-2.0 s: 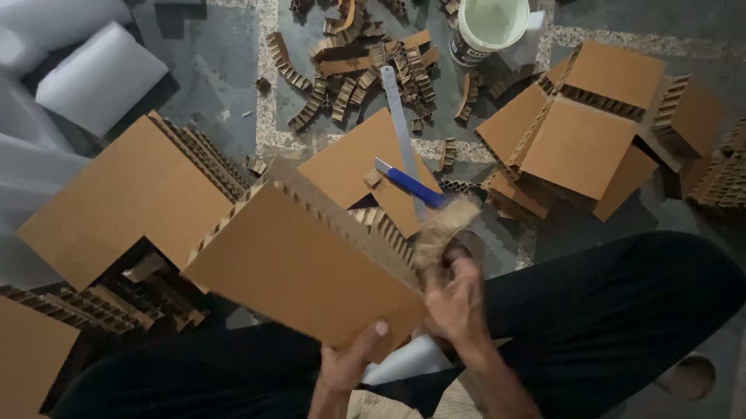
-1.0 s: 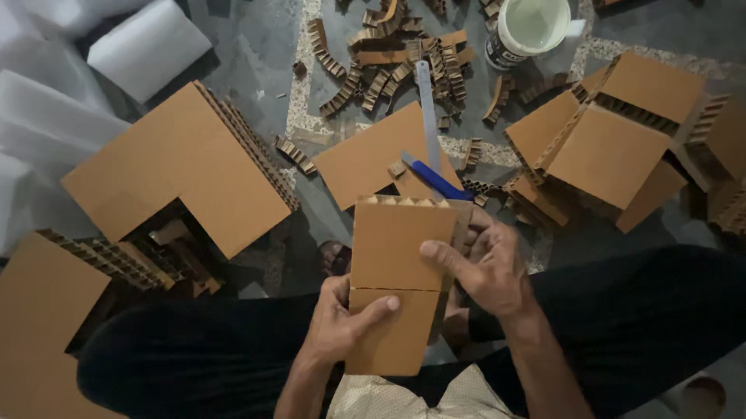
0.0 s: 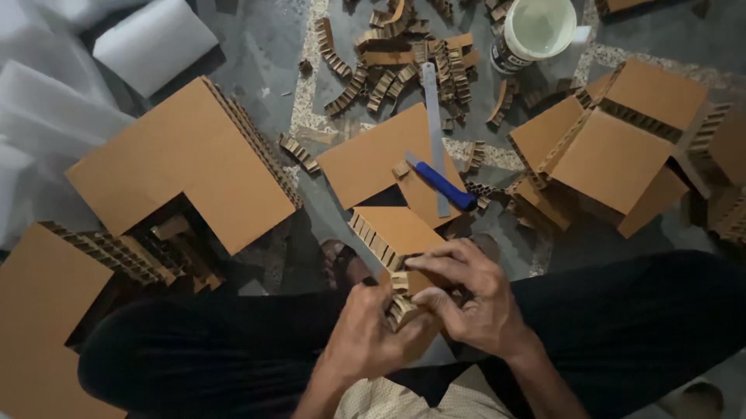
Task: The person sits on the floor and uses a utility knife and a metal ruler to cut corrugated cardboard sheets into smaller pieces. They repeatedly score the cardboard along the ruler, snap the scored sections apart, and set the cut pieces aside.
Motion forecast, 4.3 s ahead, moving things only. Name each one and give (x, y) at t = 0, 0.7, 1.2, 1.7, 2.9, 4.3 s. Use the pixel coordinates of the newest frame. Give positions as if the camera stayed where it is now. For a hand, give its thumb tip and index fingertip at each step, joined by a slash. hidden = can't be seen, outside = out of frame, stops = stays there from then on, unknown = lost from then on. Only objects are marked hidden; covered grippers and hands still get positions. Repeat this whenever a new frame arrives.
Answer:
folded honeycomb cardboard piece: (396, 265) (399, 269) (399, 252) (401, 248) (407, 266) (658, 139)
short cardboard strip: (417, 280) (441, 262) (437, 258) (483, 233) hidden hidden
left hand: (431, 322)/(424, 305) (439, 318)/(433, 300) (435, 307)/(432, 284) (435, 303)/(437, 278) (389, 322)/(387, 249) (389, 210)/(359, 148)
right hand: (422, 291)/(413, 259) (427, 253)/(428, 250) (453, 263)/(443, 243) (455, 234)/(453, 230) (482, 261)/(460, 240) (583, 221)/(569, 225)

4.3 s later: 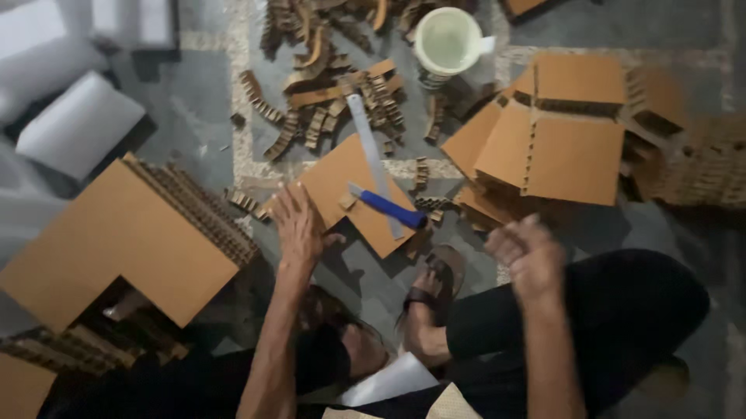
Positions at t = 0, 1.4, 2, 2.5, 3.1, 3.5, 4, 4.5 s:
blue utility knife: (388, 207) (298, 194) (255, 192) (266, 195) (294, 236) (357, 236) (345, 273) (346, 275)
metal ruler: (375, 166) (375, 166) (375, 166) (375, 166) (375, 166) (382, 179) (345, 212) (349, 210)
L-shaped cardboard sheet: (347, 182) (333, 189) (328, 186) (330, 185) (333, 195) (340, 198) (332, 202) (332, 203)
left hand: (342, 239)/(299, 184) (339, 241)/(298, 187) (338, 238)/(298, 187) (333, 228)/(300, 186) (338, 239)/(299, 188) (336, 244)/(302, 188) (356, 246)/(313, 183) (357, 247)/(322, 185)
right hand: (523, 219)/(512, 224) (349, 204)/(347, 186) (326, 198)/(319, 182) (326, 198)/(317, 185) (361, 245)/(353, 231) (391, 246)/(406, 230) (386, 278)/(391, 260) (381, 278)/(385, 263)

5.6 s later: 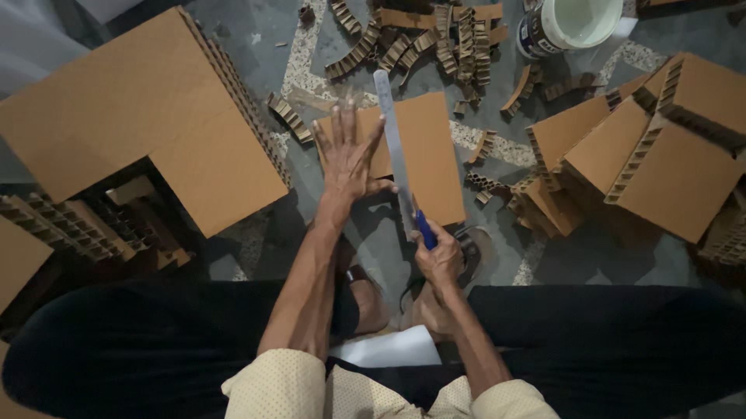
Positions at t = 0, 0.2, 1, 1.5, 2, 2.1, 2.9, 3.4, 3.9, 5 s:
blue utility knife: (425, 229) (426, 229) (427, 228) (425, 228) (426, 228) (425, 230) (423, 226) (423, 225) (431, 213) (405, 121)
metal ruler: (396, 155) (396, 156) (395, 154) (395, 154) (395, 153) (395, 155) (394, 153) (394, 151) (392, 148) (394, 139)
right hand: (414, 231)/(423, 221) (414, 233)/(422, 220) (414, 231)/(420, 216) (415, 232)/(419, 217) (414, 232)/(420, 218) (413, 232)/(419, 217) (412, 229)/(420, 215) (417, 230)/(422, 217) (417, 214)/(428, 197) (403, 123)/(399, 103)

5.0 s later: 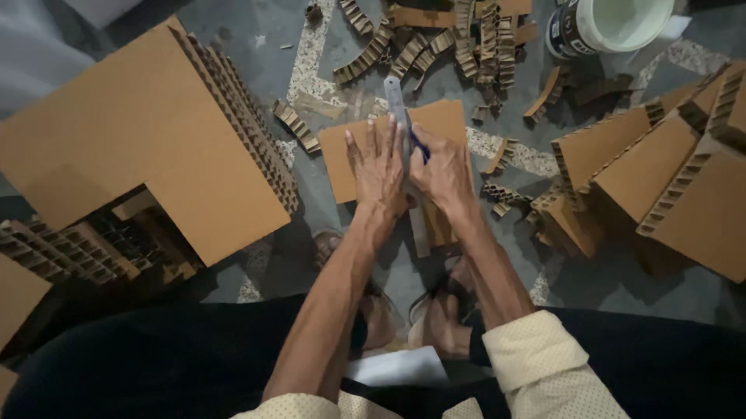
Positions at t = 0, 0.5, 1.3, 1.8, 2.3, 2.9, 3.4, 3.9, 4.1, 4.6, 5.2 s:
blue utility knife: (420, 145) (436, 252) (455, 283) (485, 244) (484, 221) (427, 157) (424, 146) (425, 148) (429, 169) (445, 240) (449, 266)
metal ruler: (408, 166) (404, 167) (403, 168) (428, 169) (448, 160) stops
left hand: (406, 207)/(398, 129) (403, 206)/(394, 127) (409, 212)/(393, 131) (404, 208)/(387, 121) (390, 198)/(389, 127) stops
right hand: (418, 148)/(414, 125) (434, 252)/(432, 227) (447, 288)/(456, 272) (459, 244)/(469, 252) (474, 227)/(482, 216) (426, 161)/(430, 137) (424, 154)/(423, 132) (428, 156)/(426, 142) (432, 180)/(432, 161) (449, 250)/(446, 231) (448, 275)/(445, 250)

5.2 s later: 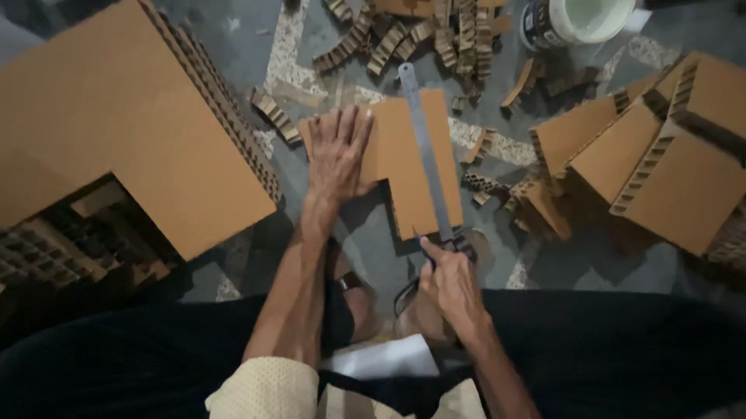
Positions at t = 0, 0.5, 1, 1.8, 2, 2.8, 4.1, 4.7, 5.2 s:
blue utility knife: (428, 253) (422, 260) (426, 252) (384, 138) (384, 135) (447, 228) (430, 205) (417, 211) (418, 212)
metal ruler: (428, 155) (428, 155) (428, 155) (428, 155) (428, 155) (424, 148) (408, 125) (400, 130) (400, 131)
L-shaped cardboard sheet: (394, 143) (395, 139) (391, 138) (388, 139) (388, 138) (393, 141) (375, 120) (383, 116) (383, 117)
left hand: (370, 183)/(368, 111) (374, 179)/(368, 109) (367, 183)/(361, 108) (363, 180)/(359, 106) (362, 176)/(357, 105) (369, 180)/(356, 107) (394, 212)/(375, 160) (396, 169)/(379, 95) (399, 171)/(371, 92)
right hand: (427, 261)/(424, 237) (422, 267)/(423, 241) (428, 266)/(426, 238) (383, 145)/(384, 115) (385, 143)/(386, 115) (443, 233)/(458, 217) (416, 208)/(426, 204) (408, 213)/(417, 194) (409, 212)/(417, 193)

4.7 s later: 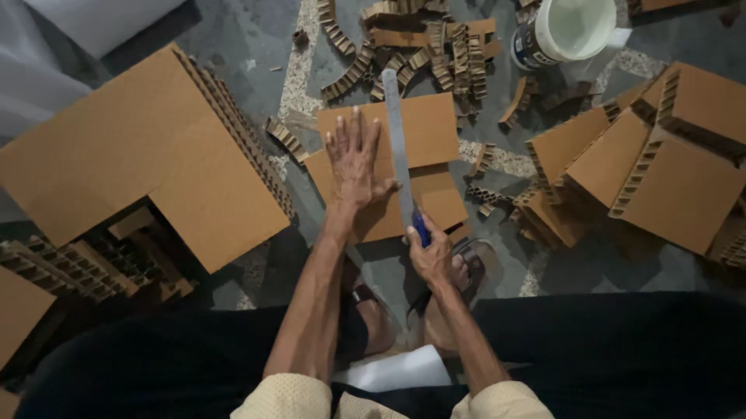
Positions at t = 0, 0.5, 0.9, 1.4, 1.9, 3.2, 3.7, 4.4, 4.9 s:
left hand: (397, 188)/(374, 121) (399, 189)/(367, 118) (399, 189)/(367, 119) (397, 189)/(380, 124) (397, 190)/(390, 131) (397, 190)/(388, 131) (396, 190)/(390, 131) (397, 190)/(388, 129) (390, 193)/(386, 124)

